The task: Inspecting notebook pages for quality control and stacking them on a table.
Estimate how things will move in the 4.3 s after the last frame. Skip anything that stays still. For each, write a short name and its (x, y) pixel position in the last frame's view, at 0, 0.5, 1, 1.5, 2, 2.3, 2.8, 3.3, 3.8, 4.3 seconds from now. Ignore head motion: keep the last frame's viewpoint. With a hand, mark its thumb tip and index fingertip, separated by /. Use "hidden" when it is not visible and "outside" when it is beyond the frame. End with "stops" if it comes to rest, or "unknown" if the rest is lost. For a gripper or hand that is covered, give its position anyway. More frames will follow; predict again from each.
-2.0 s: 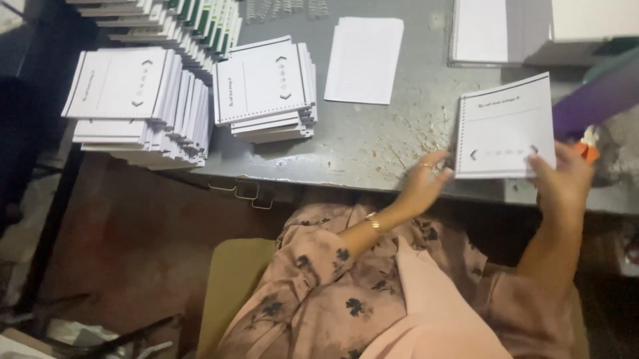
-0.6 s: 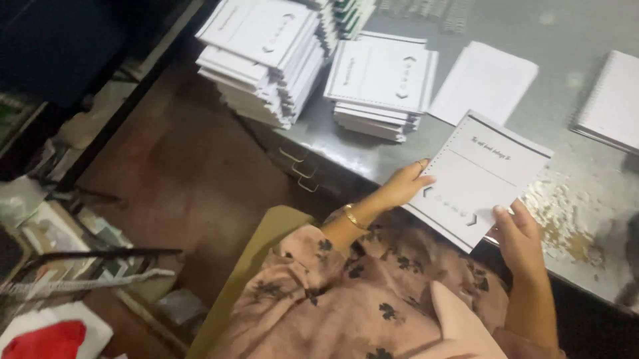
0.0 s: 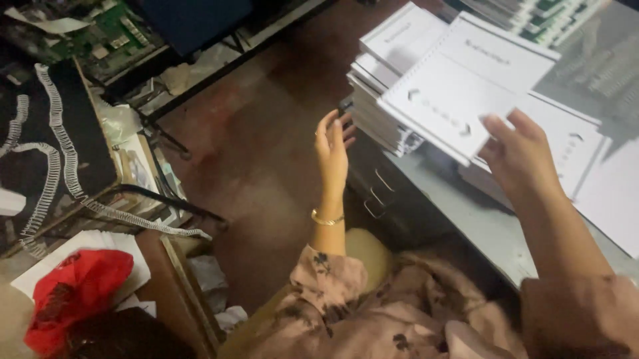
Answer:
white hole-punched notebook: (467, 86) (412, 49) (414, 50) (414, 57) stops
white hole-punched notebook: (554, 140) (554, 140) (554, 140) (554, 140) (554, 140) (535, 137) (531, 258) (592, 336) (592, 303) outside
left hand: (339, 122)/(341, 111) (381, 120)/(367, 93) (377, 119)/(370, 97) (355, 119)/(355, 106) (417, 141)/(427, 135) (442, 154)/(454, 151) (515, 255)/(518, 237) (590, 331)/(590, 327) (578, 290)/(579, 279) outside
right hand: (484, 117)/(487, 118) (435, 59)/(457, 70) (458, 50)/(449, 67) (596, 176)/(603, 160) (567, 196)/(562, 179) (590, 187)/(576, 174) (527, 338)/(528, 308) (613, 352)/(627, 345) (600, 330)/(617, 319) (608, 338)/(625, 340)

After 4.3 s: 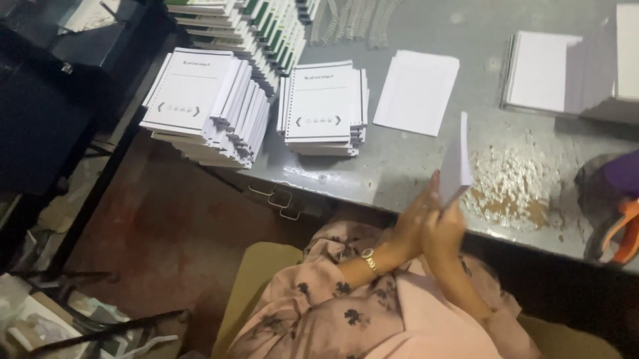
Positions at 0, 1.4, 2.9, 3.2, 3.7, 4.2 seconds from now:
white hole-punched notebook: (456, 163) (434, 185) (408, 174) (411, 170) (416, 165) (417, 169)
left hand: (444, 219)/(438, 176) (417, 185)/(407, 191) (408, 159)/(418, 156) (404, 160)/(418, 159) (413, 167)/(412, 177) (416, 178)/(422, 173)
right hand: (431, 203)/(441, 197) (448, 192)/(457, 187) (434, 158)/(434, 141) (406, 173)/(438, 145) (417, 178)/(445, 155) (421, 185)/(448, 159)

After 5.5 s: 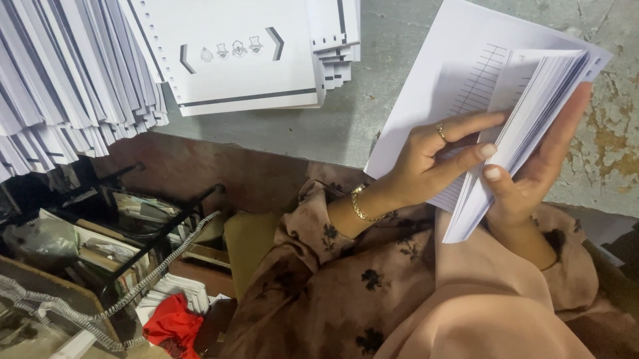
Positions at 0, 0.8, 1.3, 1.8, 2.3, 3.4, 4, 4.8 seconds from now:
white hole-punched notebook: (496, 125) (497, 124) (497, 123) (496, 124) (494, 129) (474, 128) (476, 216) (491, 253)
left hand: (488, 152)/(501, 116) (489, 151)/(503, 117) (489, 149)/(504, 116) (490, 151)/(502, 117) (492, 144)/(504, 102) outside (551, 338)/(492, 216) (417, 299)/(398, 271)
right hand: (491, 161)/(585, 95) (490, 160)/(584, 94) (489, 160)/(585, 92) (489, 159)/(584, 93) (497, 160)/(590, 90) (512, 136)/(612, 72) (466, 237)/(572, 193) (524, 235)/(556, 214)

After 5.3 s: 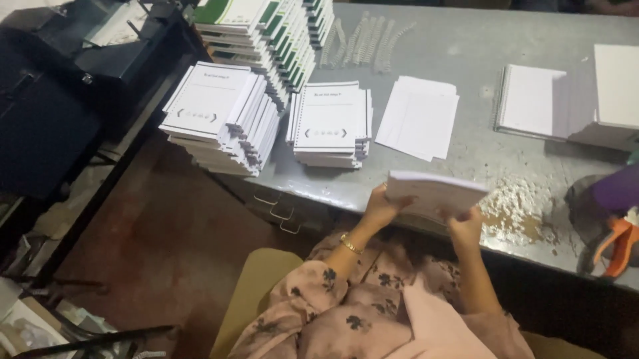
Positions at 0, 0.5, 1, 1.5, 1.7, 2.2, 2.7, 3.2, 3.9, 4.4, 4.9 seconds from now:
white hole-punched notebook: (433, 195) (435, 195) (434, 193) (435, 192) (433, 190) (298, 154) (212, 106) (209, 85) (205, 96) stops
left hand: (417, 200)/(406, 185) (413, 193)/(409, 180) (409, 192)/(404, 177) (396, 199)/(402, 185) (395, 200)/(396, 185) (298, 182)/(296, 174) (195, 171)/(196, 155) (187, 165)/(185, 152) (190, 163)/(186, 152) (211, 160)/(217, 153) (221, 159)/(228, 152)
right hand: (444, 212)/(452, 201) (448, 211)/(449, 195) (446, 211)/(448, 196) (441, 208)/(449, 194) (436, 206)/(445, 194) (350, 188)/(356, 168) (267, 111)/(279, 104) (251, 84)/(268, 71) (261, 80)/(274, 73) (307, 156)/(301, 143) (309, 154)/(304, 144)

